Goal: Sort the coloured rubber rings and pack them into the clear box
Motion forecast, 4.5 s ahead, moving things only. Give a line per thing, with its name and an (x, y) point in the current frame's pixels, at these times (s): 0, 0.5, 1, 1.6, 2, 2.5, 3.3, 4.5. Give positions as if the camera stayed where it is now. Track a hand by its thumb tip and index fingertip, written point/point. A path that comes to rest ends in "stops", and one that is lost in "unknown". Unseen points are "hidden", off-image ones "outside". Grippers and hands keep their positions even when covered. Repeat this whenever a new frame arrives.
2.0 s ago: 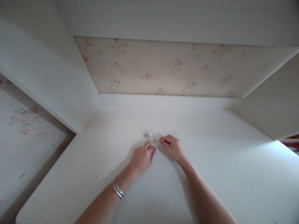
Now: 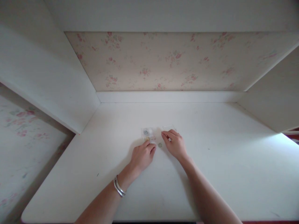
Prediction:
clear plastic box lid: (170, 131) (170, 131) (170, 131) (170, 131) (170, 131) (170, 131) hidden (158, 130)
grey-green rubber ring: (160, 145) (161, 145) (162, 142) (154, 134) hidden hidden hidden hidden
left hand: (155, 148)/(156, 148) (153, 146)/(154, 146) (153, 141)/(154, 140) (146, 144)/(149, 143) (161, 148)/(161, 147) (159, 146)/(162, 147) (160, 139)/(161, 140) (147, 137)/(144, 131)
right hand: (164, 135)/(161, 134) (164, 146)/(160, 146) (165, 142)/(161, 145) (156, 135)/(153, 134) (170, 130)/(166, 130) (168, 132)/(164, 132) (173, 130)/(170, 128) (167, 130)/(167, 127)

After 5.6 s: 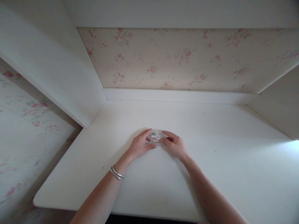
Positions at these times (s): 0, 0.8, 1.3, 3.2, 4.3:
clear plastic box base: (156, 138) (155, 139) (154, 138) (225, 134) (223, 135)
clear plastic box lid: (156, 136) (155, 136) (155, 137) (225, 132) (223, 133)
bunch of coloured rubber rings: (156, 138) (155, 139) (155, 139) (225, 134) (222, 135)
left hand: (155, 147)/(153, 129) (156, 146)/(153, 131) (156, 147)/(154, 131) (153, 143)/(155, 136) (149, 145)/(156, 140)
right hand: (164, 139)/(162, 132) (164, 139)/(162, 132) (163, 140)/(159, 134) (233, 130)/(232, 128) (149, 144)/(146, 148)

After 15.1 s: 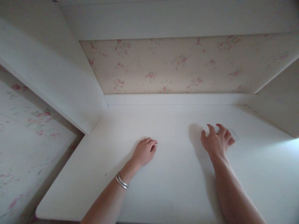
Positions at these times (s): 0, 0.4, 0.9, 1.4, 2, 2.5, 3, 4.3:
clear plastic box base: (225, 135) (221, 135) (168, 142) (161, 145) (164, 144) (143, 130) (132, 123) (162, 143)
clear plastic box lid: (225, 133) (221, 133) (168, 140) (161, 143) (165, 142) (169, 134) (167, 135) (163, 140)
bunch of coloured rubber rings: hidden hidden (169, 142) (159, 146) (161, 144) (139, 130) (132, 124) (132, 124)
left hand: (155, 146)/(157, 145) (155, 147)/(158, 144) (166, 158)/(158, 135) (167, 155)/(159, 136) (170, 155)/(163, 135) (147, 135)/(141, 120) (123, 125)/(134, 117) (167, 153)/(159, 135)
right hand: (205, 131)/(207, 126) (209, 133)/(213, 130) (166, 143)/(168, 133) (163, 146)/(161, 138) (166, 143)/(164, 137) (173, 136)/(171, 131) (170, 138)/(169, 132) (162, 148)/(163, 136)

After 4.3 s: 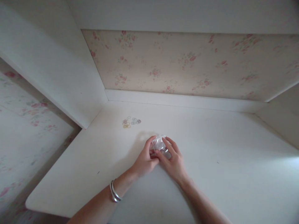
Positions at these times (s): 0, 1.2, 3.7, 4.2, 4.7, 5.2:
clear plastic box base: (159, 147) (164, 147) hidden (222, 145) stops
clear plastic box lid: (160, 144) (165, 143) hidden (222, 143) stops
left hand: (163, 159)/(157, 137) (163, 152)/(164, 149) (160, 155)/(163, 156) (159, 152)/(161, 154) (155, 153)/(158, 156) (155, 153)/(157, 156)
right hand: (159, 152)/(162, 140) (174, 140)/(171, 136) unknown

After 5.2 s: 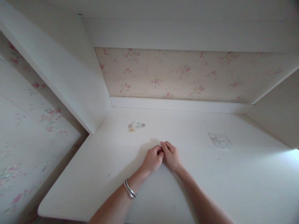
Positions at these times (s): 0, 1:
left hand: (162, 152)/(165, 155) (138, 125)/(134, 122)

